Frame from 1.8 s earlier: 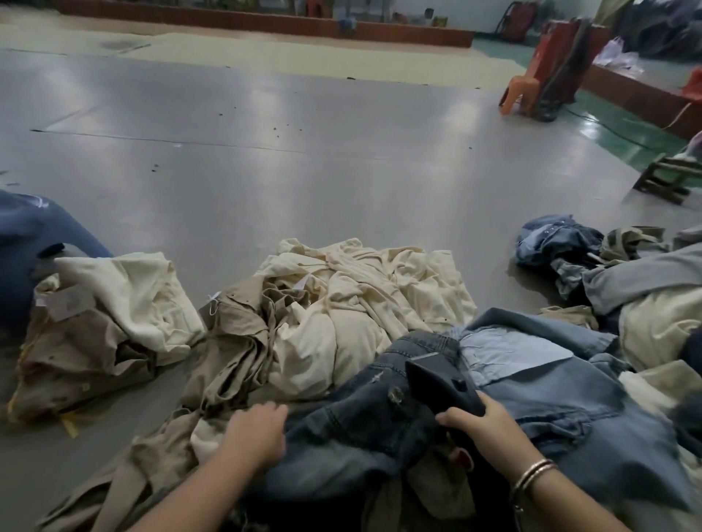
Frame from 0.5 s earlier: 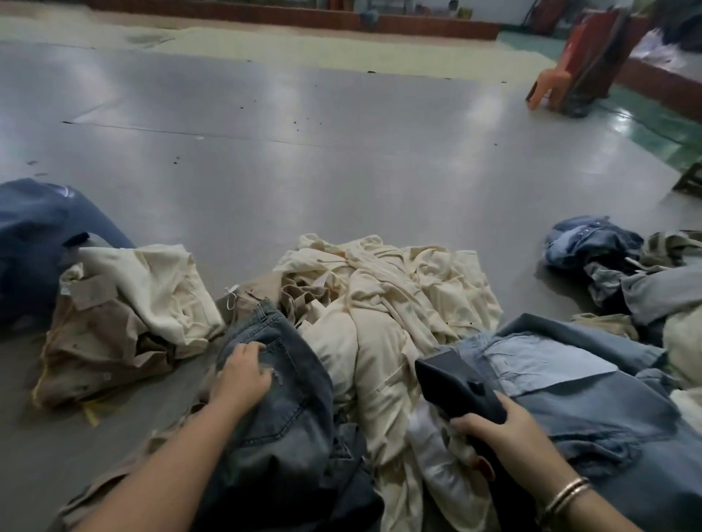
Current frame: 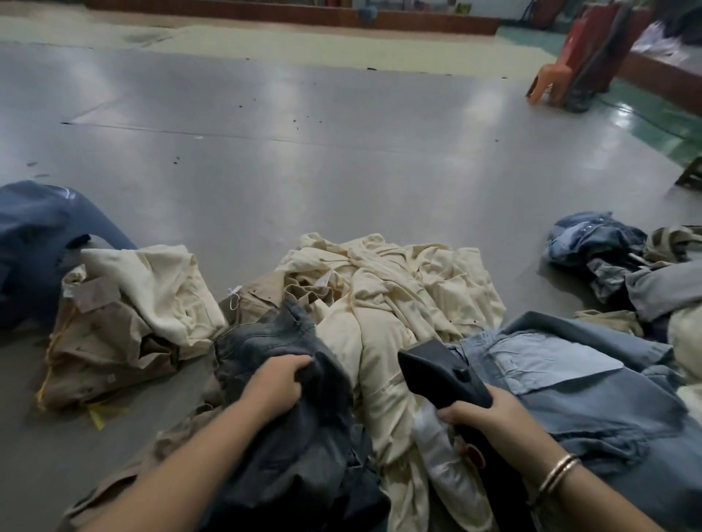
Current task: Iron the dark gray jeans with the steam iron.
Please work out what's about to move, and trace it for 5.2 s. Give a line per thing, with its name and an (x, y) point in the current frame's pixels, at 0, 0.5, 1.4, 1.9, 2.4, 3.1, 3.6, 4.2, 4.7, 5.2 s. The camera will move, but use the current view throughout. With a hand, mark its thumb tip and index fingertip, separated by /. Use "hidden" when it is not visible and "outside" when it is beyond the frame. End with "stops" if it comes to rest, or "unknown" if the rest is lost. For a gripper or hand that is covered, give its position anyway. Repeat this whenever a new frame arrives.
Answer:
black handheld steam iron with hose: (452, 389) (388, 430) (409, 428) (483, 401) (534, 359) (536, 393) (487, 505) (504, 475) (467, 496) (509, 426)
dark gray jeans: (294, 433) (309, 441) (305, 528) outside (335, 477) (333, 485) outside outside outside outside
left hand: (295, 380)/(314, 365) outside (301, 455)/(271, 462) (272, 456)/(282, 467) (295, 364)/(327, 352) (327, 418)/(316, 369) (366, 477)/(379, 443) (343, 503)/(349, 478) (325, 522)/(344, 493) (347, 472)/(365, 413)
right hand: (436, 418)/(446, 413) (391, 470)/(387, 401) (405, 498)/(400, 466) (469, 455)/(466, 431) (502, 406)/(515, 399) (502, 440)/(492, 386) outside/(425, 459) outside/(456, 460) outside/(412, 487) (494, 467)/(479, 407)

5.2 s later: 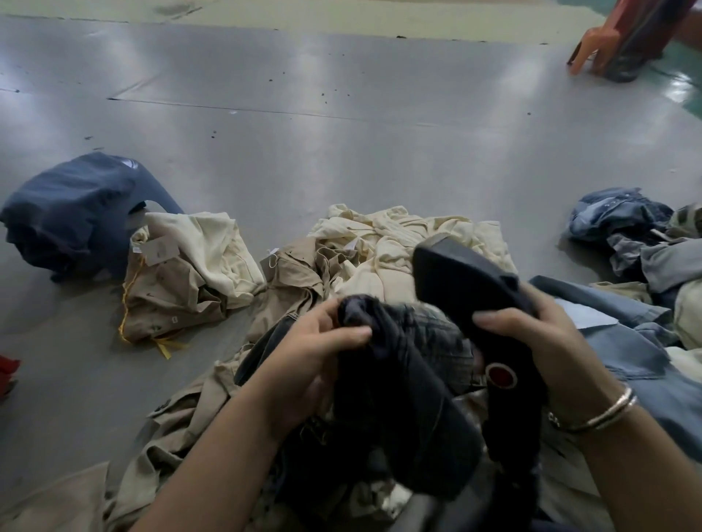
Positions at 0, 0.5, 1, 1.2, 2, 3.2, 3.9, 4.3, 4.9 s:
black handheld steam iron with hose: (483, 307) (469, 311) (467, 314) (507, 300) (466, 356) (495, 317) (439, 355) (464, 335) (469, 328)
dark gray jeans: (378, 395) (361, 385) (363, 420) (370, 398) (351, 406) (377, 403) (372, 420) (372, 407) (364, 402)
left hand: (376, 345)/(390, 309) (362, 316)/(367, 276) (357, 349)/(355, 378) (345, 322)/(353, 322) (346, 298)/(375, 293) (370, 304)/(394, 312) (357, 313)/(382, 329) (342, 310)/(371, 318) (312, 346)/(326, 326)
right hand: (471, 330)/(465, 298) (462, 340)/(445, 300) (457, 349)/(454, 292) (495, 323)/(492, 288) (455, 385)/(439, 342) (476, 328)/(473, 309) (426, 365)/(440, 355) (439, 346)/(453, 334) (451, 335)/(448, 339)

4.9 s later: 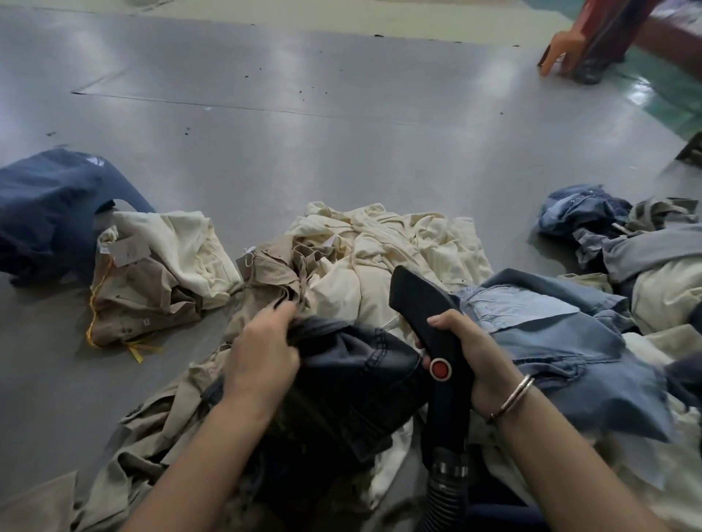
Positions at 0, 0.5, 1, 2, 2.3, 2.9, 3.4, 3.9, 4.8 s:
black handheld steam iron with hose: (435, 318) (448, 327) (457, 320) (427, 325) (477, 283) (448, 287) (398, 324) (419, 300) (427, 338)
dark gray jeans: (335, 395) (323, 414) (328, 393) (334, 407) (345, 407) (348, 411) (342, 440) (346, 416) (350, 425)
left hand: (284, 342)/(297, 322) (285, 356)/(308, 351) (298, 338)/(301, 327) (365, 309)/(379, 321) (367, 353)/(354, 382) (342, 332)/(361, 315) (367, 342)/(380, 336) (375, 359)/(380, 321) (377, 365)/(388, 328)
right hand: (418, 325)/(416, 330) (438, 337)/(436, 320) (444, 336)/(443, 312) (412, 335)/(408, 312) (457, 292)/(463, 276) (432, 289)/(432, 277) (378, 333)/(389, 317) (404, 304)/(408, 288) (407, 347)/(412, 332)

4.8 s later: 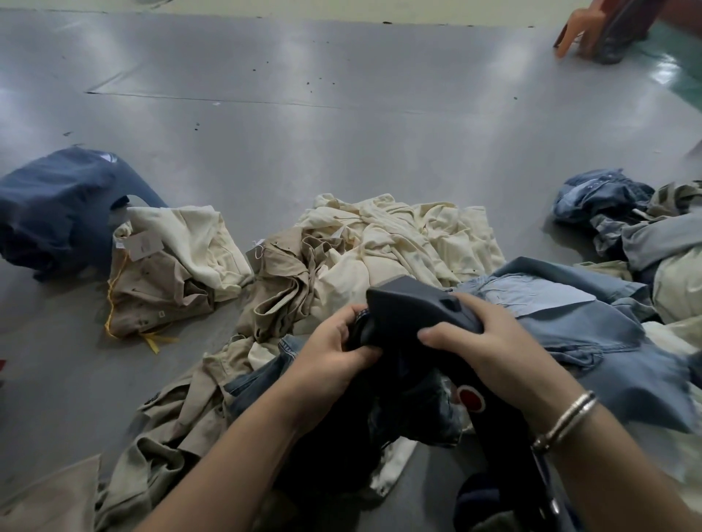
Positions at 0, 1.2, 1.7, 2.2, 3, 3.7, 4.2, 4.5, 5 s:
black handheld steam iron with hose: (433, 324) (472, 298) (417, 337) (465, 277) (459, 244) (472, 249) (418, 314) (446, 282) (459, 292)
dark gray jeans: (356, 411) (359, 399) (333, 388) (329, 371) (323, 349) (334, 377) (331, 350) (327, 281) (326, 342)
left hand: (383, 352)/(394, 315) (355, 314)/(357, 298) (313, 285)/(315, 269) (309, 277)/(305, 260) (371, 374)/(371, 357) (329, 297)/(368, 296) (277, 251)/(322, 233) (281, 162)/(320, 147) (308, 326)/(311, 313)
right hand: (412, 333)/(418, 319) (447, 295)/(451, 287) (392, 354)/(402, 335) (450, 281)/(446, 269) (448, 241)/(434, 246) (474, 259)/(433, 265) (411, 339)/(398, 289) (431, 308)/(438, 261) (434, 319)/(448, 279)

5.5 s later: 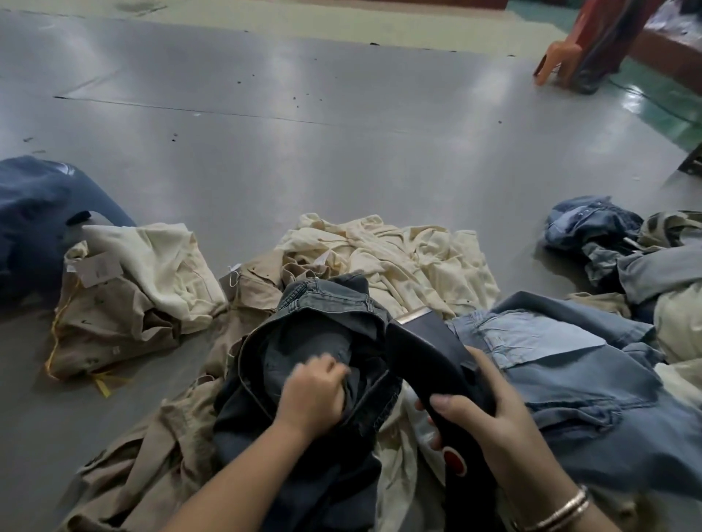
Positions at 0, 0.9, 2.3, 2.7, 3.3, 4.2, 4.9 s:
black handheld steam iron with hose: (444, 375) (467, 361) (431, 374) (448, 375) (548, 336) (439, 368) (497, 292)
dark gray jeans: (307, 400) (332, 382) (303, 432) (319, 435) (356, 405) (330, 429) (332, 386)
left hand: (341, 386)/(348, 370) (352, 295)/(355, 305) (267, 394)/(269, 395) (367, 376)/(392, 326) (407, 246)/(423, 272) (356, 424)/(353, 403) (230, 273)/(236, 267)
right hand: (427, 410)/(428, 353) (465, 402)/(431, 389) (414, 393)/(413, 386) (436, 393)/(427, 385) (581, 383)/(486, 352) (426, 374)/(422, 382) (494, 300)/(464, 305)

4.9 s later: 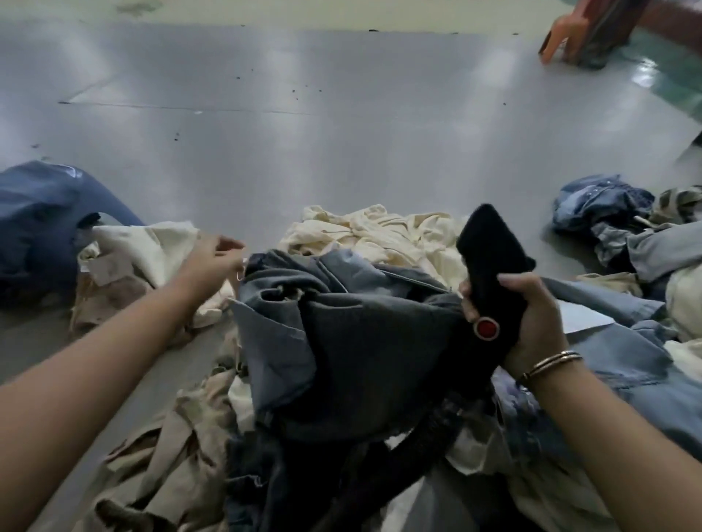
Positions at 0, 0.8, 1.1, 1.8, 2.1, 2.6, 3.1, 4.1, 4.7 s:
black handheld steam iron with hose: (496, 272) (480, 315) (502, 305) (497, 310) (516, 324) (398, 322) (456, 315) (400, 321) (440, 336)
dark gray jeans: (335, 367) (349, 401) (360, 395) (355, 426) (342, 380) (343, 416) (338, 390) (317, 413) (344, 442)
left hand: (234, 266)/(241, 259) (321, 373)/(331, 359) (358, 412)/(367, 403) (339, 372)/(324, 371) (270, 280)/(273, 296) (330, 388)/(327, 388) (300, 304)/(309, 325) (326, 358)/(340, 350) (288, 433)/(288, 426)
right hand: (493, 280)/(463, 286) (475, 321)/(457, 328) (497, 307)/(480, 319) (500, 319)/(474, 324) (515, 325)/(496, 344) (391, 335)/(390, 338) (449, 329)/(438, 338) (400, 349)/(382, 353) (436, 351)/(417, 350)

